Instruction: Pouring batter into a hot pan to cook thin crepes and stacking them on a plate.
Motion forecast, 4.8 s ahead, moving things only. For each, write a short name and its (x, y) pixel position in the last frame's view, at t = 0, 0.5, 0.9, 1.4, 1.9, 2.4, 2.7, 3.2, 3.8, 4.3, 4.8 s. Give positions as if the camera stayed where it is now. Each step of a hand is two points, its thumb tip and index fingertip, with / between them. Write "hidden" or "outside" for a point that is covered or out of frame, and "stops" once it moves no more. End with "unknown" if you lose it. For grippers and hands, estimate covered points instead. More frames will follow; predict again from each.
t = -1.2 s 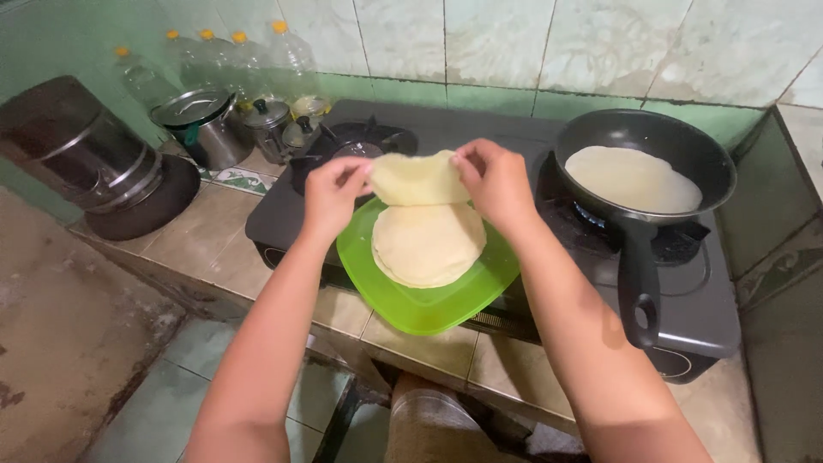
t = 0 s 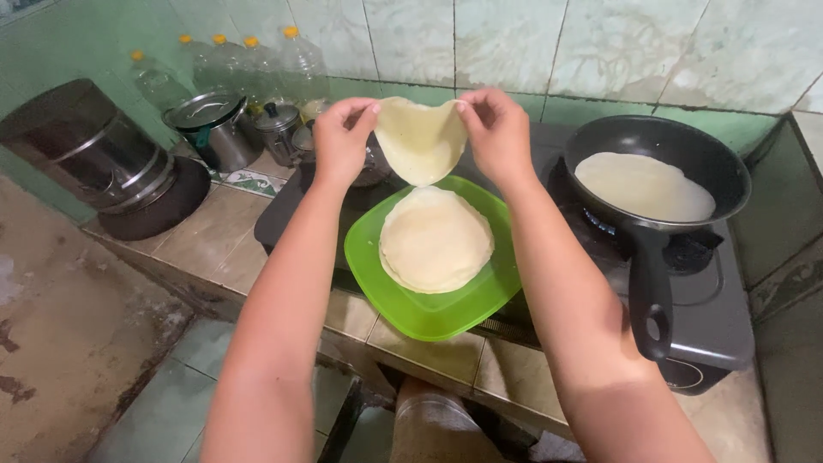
thin pale round crepe: (420, 140) (417, 145) (415, 192) (421, 251) (428, 258) stops
left hand: (375, 109)/(376, 105) (372, 121)/(373, 119) (366, 191)/(368, 186) (374, 277)/(376, 267) (376, 267)/(380, 259) (430, 200)/(442, 182) (436, 211)/(441, 200) (432, 213)/(436, 203) (435, 218)/(439, 202) (417, 217)/(421, 207) (418, 219)/(418, 208)
right hand: (461, 105)/(462, 104) (458, 118)/(462, 118) (459, 178)/(460, 174) (468, 272)/(466, 259) (485, 256)/(486, 241) (473, 215)/(480, 201) (475, 214)/(477, 201) (478, 220)/(477, 211) (437, 215)/(448, 207) (443, 212)/(446, 205) (445, 210)/(450, 204)

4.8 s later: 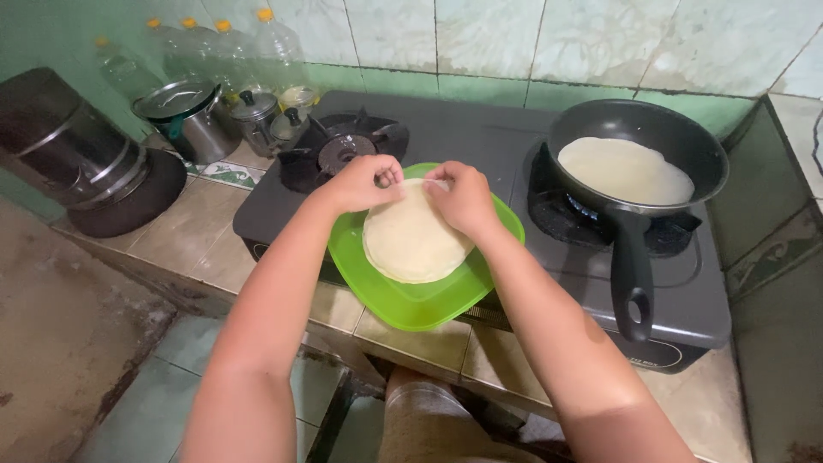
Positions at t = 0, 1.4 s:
left hand: (400, 195)/(399, 184) (383, 211)/(384, 198)
right hand: (427, 184)/(432, 179) (446, 223)/(452, 215)

